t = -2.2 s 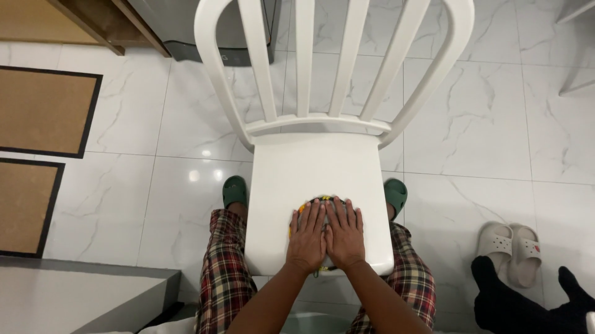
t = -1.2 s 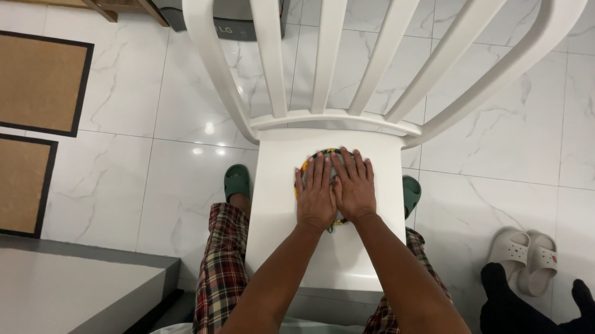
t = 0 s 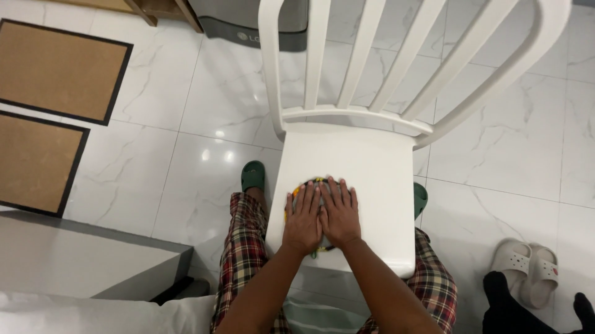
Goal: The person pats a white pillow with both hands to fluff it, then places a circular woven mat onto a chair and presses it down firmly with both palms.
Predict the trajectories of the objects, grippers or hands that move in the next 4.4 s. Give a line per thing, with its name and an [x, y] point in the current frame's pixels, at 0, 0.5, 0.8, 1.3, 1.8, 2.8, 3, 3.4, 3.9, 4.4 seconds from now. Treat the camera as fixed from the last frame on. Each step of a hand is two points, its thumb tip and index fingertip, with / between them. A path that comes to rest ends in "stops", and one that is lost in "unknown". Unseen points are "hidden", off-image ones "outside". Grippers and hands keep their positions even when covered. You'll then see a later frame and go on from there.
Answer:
round multicolored woven mat: [320, 214] [326, 172] [326, 166] [340, 220] [350, 208] [347, 195] [336, 219] [329, 214] [333, 164] [335, 149]
left hand: [320, 213]/[319, 188] [326, 173]/[324, 148] [325, 166]/[324, 142] [343, 217]/[341, 192] [352, 206]/[354, 180] [349, 194]/[352, 169] [336, 218]/[338, 193] [329, 214]/[331, 189] [332, 165]/[332, 140] [335, 149]/[333, 125]
right hand: [323, 207]/[320, 183] [330, 167]/[324, 144] [330, 161]/[325, 138] [343, 213]/[343, 190] [353, 202]/[353, 178] [351, 192]/[352, 168] [338, 214]/[338, 190] [330, 210]/[330, 185] [336, 159]/[332, 137] [339, 145]/[335, 122]

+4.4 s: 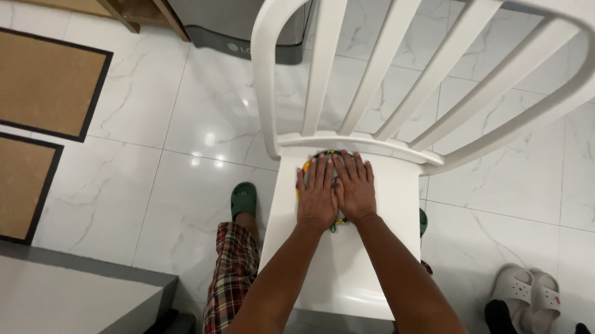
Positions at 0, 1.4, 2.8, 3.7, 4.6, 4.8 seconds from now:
round multicolored woven mat: [334, 187] [344, 209] [365, 227] [375, 222] [395, 196] [395, 189]
left hand: [333, 188]/[332, 161] [343, 209]/[349, 182] [367, 229]/[374, 201] [377, 223]/[385, 196] [396, 199]/[408, 173] [394, 194]/[406, 169]
right hand: [338, 181]/[333, 156] [349, 205]/[349, 180] [370, 223]/[372, 198] [380, 220]/[384, 194] [401, 195]/[409, 172] [399, 190]/[407, 167]

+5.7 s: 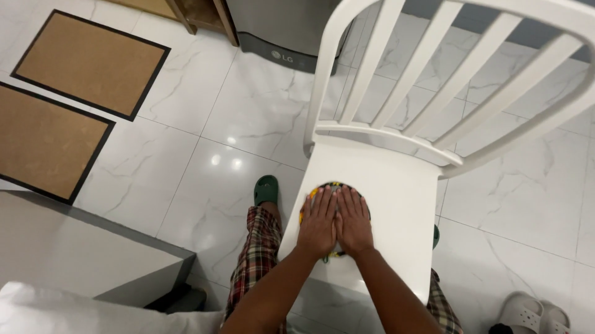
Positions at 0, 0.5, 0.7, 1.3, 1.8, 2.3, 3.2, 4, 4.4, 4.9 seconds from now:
round multicolored woven mat: [335, 219] [340, 164] [334, 172] [332, 263] [365, 212] [369, 171] [349, 243] [360, 187] [364, 168] [355, 209]
left hand: [337, 218]/[336, 194] [342, 161]/[341, 140] [335, 169]/[336, 148] [336, 260]/[329, 236] [369, 211]/[372, 187] [370, 170]/[373, 147] [354, 244]/[355, 218] [362, 186]/[362, 162] [366, 168]/[364, 144] [357, 209]/[361, 187]
right hand: [337, 215]/[337, 192] [344, 159]/[343, 138] [336, 168]/[336, 148] [333, 257]/[330, 235] [367, 207]/[371, 186] [372, 167]/[374, 146] [355, 239]/[357, 216] [365, 181]/[363, 159] [369, 162]/[365, 140] [359, 207]/[361, 184]

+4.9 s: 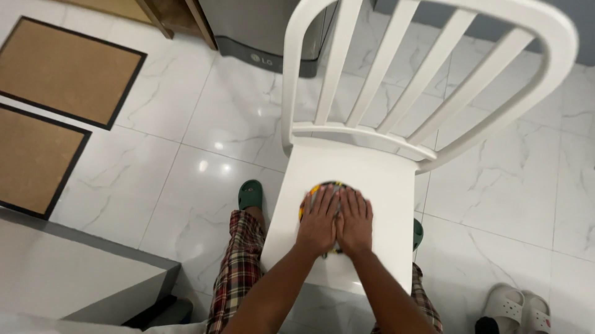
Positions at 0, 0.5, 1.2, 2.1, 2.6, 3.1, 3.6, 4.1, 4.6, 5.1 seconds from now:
round multicolored woven mat: [335, 217] [330, 253] [344, 196] [332, 230] [330, 231] [340, 190] [339, 190] [327, 232] [335, 204] [342, 177]
left hand: [337, 217]/[340, 194] [336, 242]/[338, 218] [348, 189]/[351, 165] [335, 222]/[337, 195] [334, 226]/[335, 197] [345, 187]/[341, 156] [346, 185]/[338, 156] [326, 221]/[323, 196] [336, 196]/[333, 169] [345, 170]/[340, 143]
right hand: [339, 214]/[341, 190] [338, 246]/[337, 223] [350, 191]/[352, 170] [338, 226]/[339, 203] [336, 229]/[335, 206] [346, 186]/[345, 165] [346, 186]/[346, 165] [335, 228]/[333, 205] [342, 200]/[342, 178] [349, 174]/[350, 152]

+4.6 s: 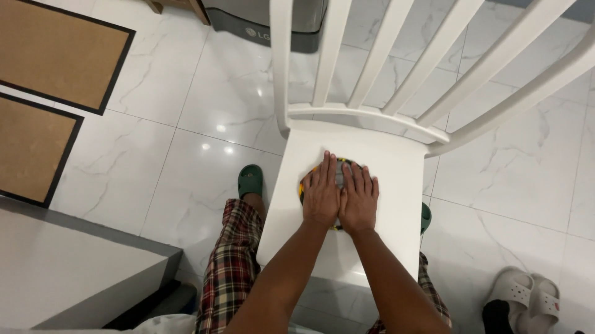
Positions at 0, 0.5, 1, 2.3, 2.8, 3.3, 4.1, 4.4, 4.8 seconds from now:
round multicolored woven mat: [337, 195] [344, 164] [334, 198] [338, 179] [335, 187] [329, 218] [335, 180] [336, 171] [339, 162]
left hand: [338, 186]/[334, 156] [348, 157]/[342, 127] [334, 189]/[334, 165] [342, 167]/[335, 149] [340, 178]/[332, 158] [335, 209]/[326, 188] [338, 171]/[330, 153] [340, 161]/[331, 143] [343, 151]/[333, 133]
right hand: [344, 190]/[344, 166] [352, 160]/[353, 136] [341, 194]/[342, 169] [345, 171]/[345, 150] [343, 180]/[343, 157] [336, 213]/[336, 189] [338, 172]/[339, 150] [340, 163]/[341, 141] [342, 152]/[344, 132]

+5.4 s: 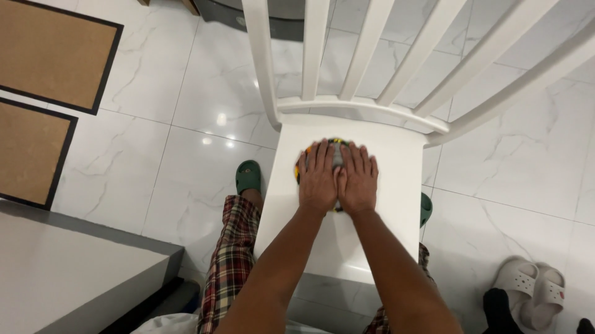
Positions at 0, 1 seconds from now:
round multicolored woven mat: [335, 175] [325, 222]
left hand: [341, 166]/[333, 146] [329, 215]/[324, 193]
right hand: [342, 169]/[341, 145] [333, 215]/[330, 188]

